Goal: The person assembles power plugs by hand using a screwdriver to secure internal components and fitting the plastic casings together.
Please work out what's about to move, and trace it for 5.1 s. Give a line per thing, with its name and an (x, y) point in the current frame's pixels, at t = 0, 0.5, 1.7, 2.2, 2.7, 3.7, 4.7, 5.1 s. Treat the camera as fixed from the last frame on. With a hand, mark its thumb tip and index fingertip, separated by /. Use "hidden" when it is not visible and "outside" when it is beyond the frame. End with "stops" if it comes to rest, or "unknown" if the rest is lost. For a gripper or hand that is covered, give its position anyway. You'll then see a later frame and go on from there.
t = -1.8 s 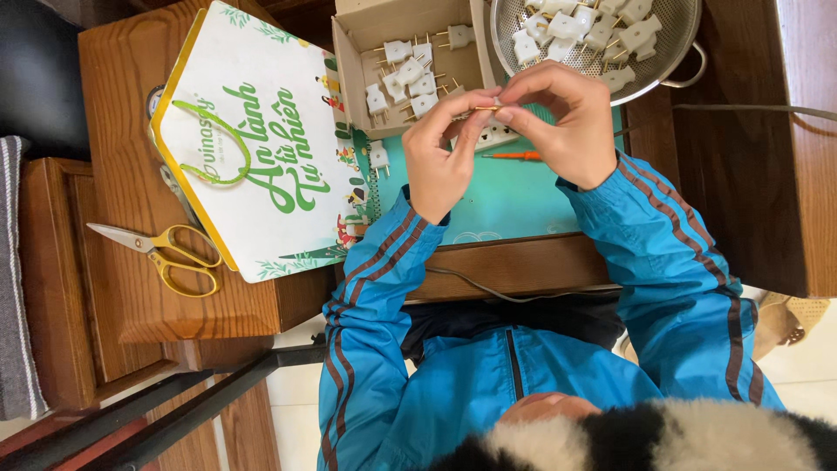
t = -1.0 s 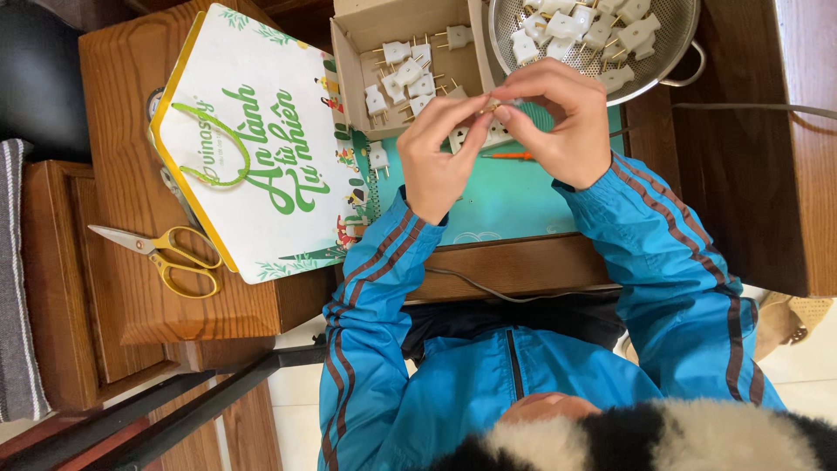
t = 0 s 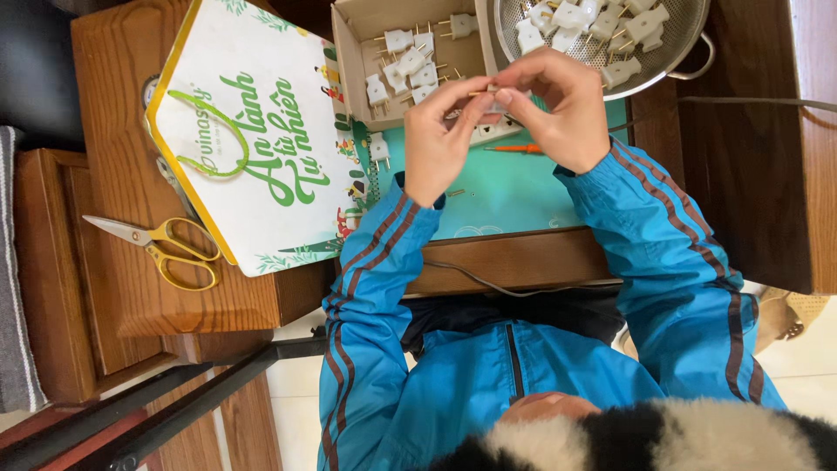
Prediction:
white plastic plug casing half: (492, 105) (406, 53) (484, 74) (484, 73) (465, 176) stops
white plastic plug casing half: hidden hidden hidden hidden hidden hidden (468, 93) (491, 67)
brass plug pin: (492, 88) hidden hidden (498, 86) (535, 60) (510, 79) (531, 61) (518, 69)
left hand: (491, 102)/(493, 80) (392, 62)/(393, 44) (466, 86)/(467, 70) (463, 85)/(468, 69) (463, 168)/(464, 163) (448, 173)/(446, 159) (465, 105)/(465, 74) (489, 78)/(480, 50)
right hand: (497, 89)/(499, 79) (456, 197)/(451, 186) (509, 91)/(513, 92) (511, 83)/(506, 74) (552, 53)/(551, 54) (528, 71)/(526, 74) (538, 61)/(537, 63) (524, 70)/(526, 71)

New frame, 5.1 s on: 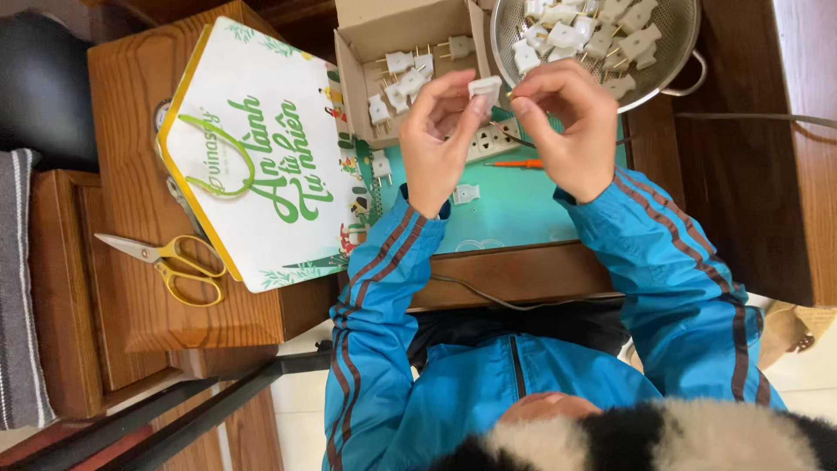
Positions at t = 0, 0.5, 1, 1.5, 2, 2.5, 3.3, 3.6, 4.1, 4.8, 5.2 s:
white plastic plug casing half: (484, 93) (506, 93) (507, 93) (513, 102) (510, 107) (508, 111) (488, 100) (423, 74) (450, 84) (477, 107) (486, 115)
brass plug pin: (510, 94) (501, 103) (494, 108) (489, 104) (484, 103) (485, 102) (424, 86) (397, 79) (447, 99) (473, 130) (479, 139)
left hand: (482, 103)/(474, 77) (503, 121)/(500, 91) (489, 113)/(491, 102) (492, 115)/(493, 103) (488, 115)/(482, 94) (487, 113)/(484, 93) (476, 106)/(478, 84) (410, 87)/(408, 70) (445, 100)/(442, 85) (469, 121)/(467, 106) (475, 127)/(473, 114)
right hand: (516, 95)/(518, 96) (511, 97)/(513, 98) (500, 102)/(498, 104) (497, 106)/(503, 87) (498, 114)/(502, 88) (493, 116)/(501, 97) (503, 105)/(491, 72) (448, 187)/(448, 174) (452, 195)/(448, 184) (469, 179)/(466, 173) (511, 114)/(509, 113)

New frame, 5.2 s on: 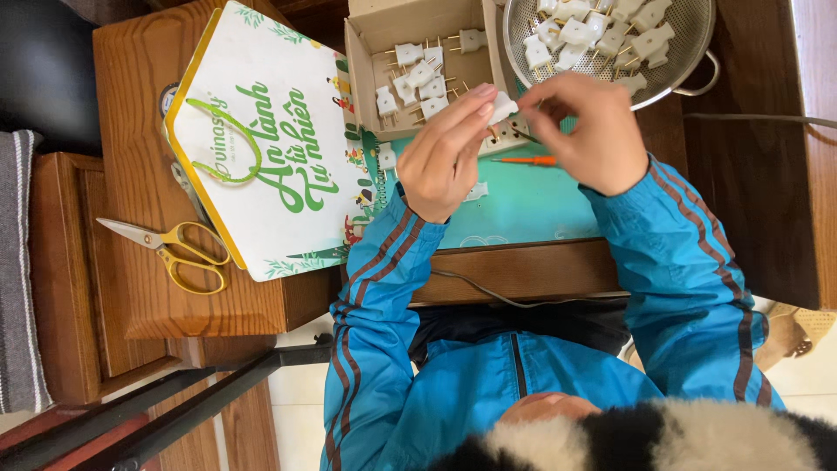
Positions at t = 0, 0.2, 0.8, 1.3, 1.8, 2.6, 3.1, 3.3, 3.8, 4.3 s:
white plastic plug casing half: (501, 107) (497, 91) (514, 95) (517, 98) (515, 98) (517, 112) (516, 113) (512, 112) (519, 128) (510, 116)
brass plug pin: (493, 132) hidden hidden hidden hidden (495, 96) (487, 102) stops
brass plug pin: hidden (537, 88) (514, 103) (525, 90) (527, 91) (511, 86) (504, 92) (509, 99) (514, 134) (496, 93)
left hand: (489, 120)/(489, 106) (492, 109)/(487, 98) (514, 119)/(507, 111) (516, 121)/(509, 110) (510, 114)/(509, 99) (508, 109)/(508, 93) (508, 105)/(507, 84) (505, 110)/(508, 87) (510, 135)/(513, 119) (503, 104)/(506, 86)
right hand: (524, 108)/(523, 108) (542, 88)/(544, 86) (522, 95)/(526, 96) (523, 94)/(534, 93) (523, 98)/(523, 85) (518, 90)/(512, 77) (517, 93)/(514, 75) (514, 98)/(516, 95) (520, 126)/(535, 132) (506, 100)/(517, 94)

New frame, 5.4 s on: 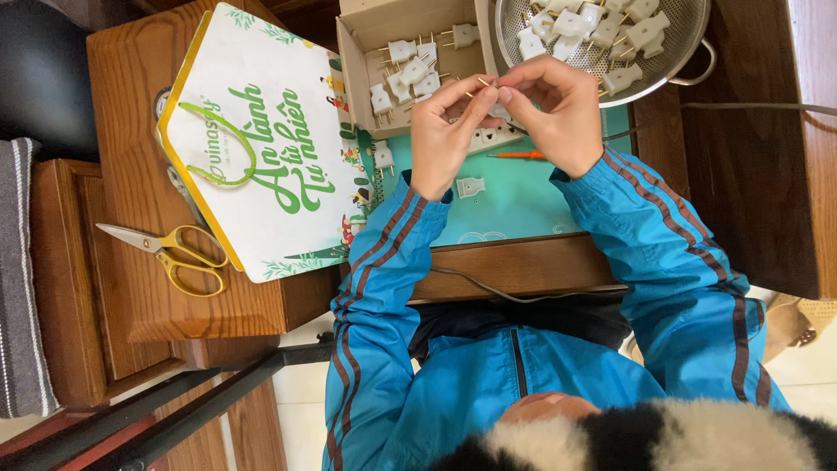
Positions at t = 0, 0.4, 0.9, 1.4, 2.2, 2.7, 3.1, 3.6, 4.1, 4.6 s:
white plastic plug casing half: (471, 186) (471, 186) (464, 189) (463, 191) (459, 204) (459, 214) (489, 111) (487, 110) stops
white plastic plug casing half: (500, 109) (442, 70) (441, 72) (443, 70) (443, 72) (445, 72) (484, 92) stops
brass plug pin: (471, 96) (406, 71) (404, 73) (406, 70) (406, 74) (409, 74) (451, 89) (460, 92) hidden hidden
brass plug pin: (484, 82) (412, 54) (410, 54) (412, 52) (413, 54) (415, 54) (462, 71) (469, 73) stops
left hand: (492, 92)/(496, 78) (423, 64)/(428, 50) (421, 63)/(428, 52) (425, 60)/(431, 50) (426, 59)/(424, 45) (427, 62)/(427, 48) (477, 80)/(476, 64) (481, 79)/(483, 69) stops
right hand: (498, 89)/(500, 85) (473, 175)/(470, 163) (468, 195)/(473, 176) (470, 190)/(471, 180) (469, 206)/(463, 197) (459, 215)/(449, 203) (488, 112)/(486, 90) (487, 104)/(484, 85) stops

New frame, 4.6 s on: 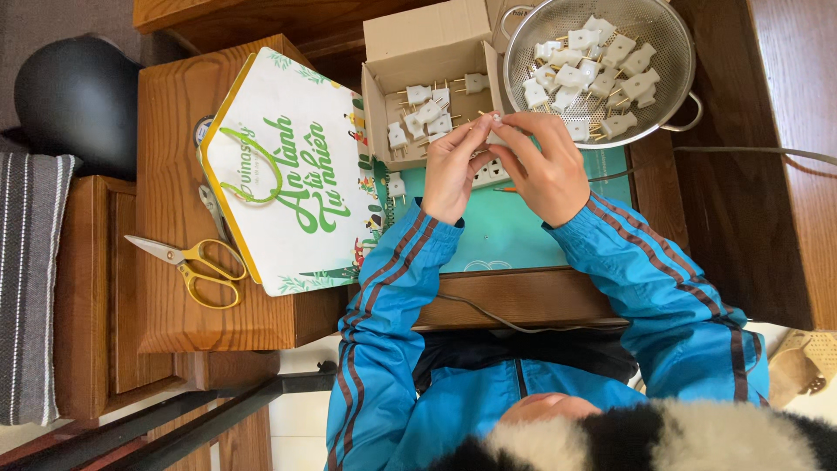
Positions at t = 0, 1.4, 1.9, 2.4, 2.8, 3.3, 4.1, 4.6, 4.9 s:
white plastic plug casing half: (498, 135) (499, 129) (500, 128) (504, 135) (513, 127) (521, 137) (512, 131) (513, 129) (516, 123)
white plastic plug casing half: (493, 131) (493, 129) (495, 128) (499, 134) (507, 127) (514, 135) (505, 131) (505, 129) (510, 124)
brass plug pin: (483, 113) (487, 112) (486, 114) (490, 116) (498, 107) (508, 118) hidden hidden hidden
left hand: (488, 119)/(495, 115) (490, 118)/(498, 111) (490, 118)/(492, 106) (494, 122)/(495, 110) (498, 128)/(500, 107) (504, 145)/(507, 116) (506, 145)/(501, 112) stops
right hand: (496, 140)/(495, 122) (495, 136)/(497, 129) (498, 135)/(494, 128) (500, 136)/(497, 121) (506, 129)/(507, 109) (513, 142)/(520, 121) (517, 139)/(511, 117) (514, 140)/(516, 119) (512, 137)/(518, 117)

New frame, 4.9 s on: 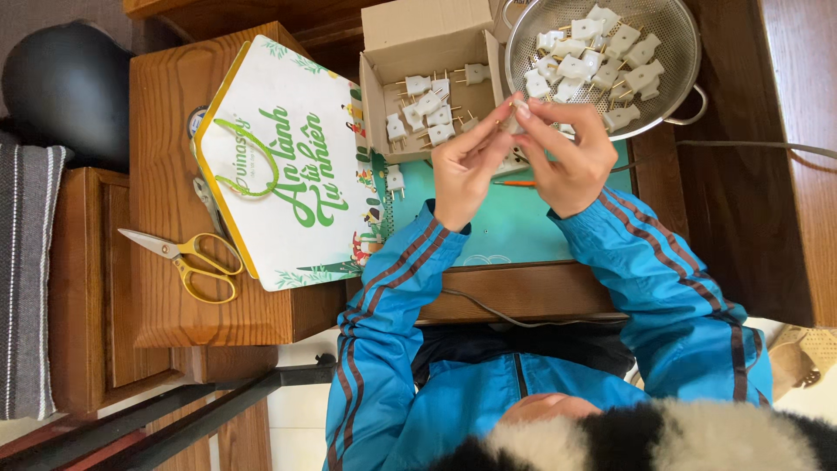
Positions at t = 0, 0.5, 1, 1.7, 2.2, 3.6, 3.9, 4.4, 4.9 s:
white plastic plug casing half: (518, 115) (500, 122) (505, 119) (510, 130) (520, 145) (515, 120) (516, 120) (518, 130) (519, 138)
white plastic plug casing half: (511, 116) (494, 119) (501, 115) (509, 123) (518, 137) (506, 120) (507, 120) (509, 130) (509, 138)
brass plug pin: hidden (486, 110) (497, 103) hidden hidden (512, 102) hidden hidden hidden
left hand: (513, 137)/(509, 103) (492, 131)/(477, 89) (503, 131)/(496, 102) (500, 135)/(501, 115) (517, 150)/(513, 130) (510, 135)/(505, 106) (513, 138)/(509, 110) (516, 147)/(510, 122) (514, 151)/(505, 120)
right hand: (514, 130)/(520, 109) (510, 127)/(513, 118) (514, 126)/(516, 121) (519, 130)/(518, 106) (535, 143)/(525, 120) (515, 132)/(521, 106) (518, 130)/(520, 105) (522, 139)/(524, 116) (526, 146)/(526, 124)

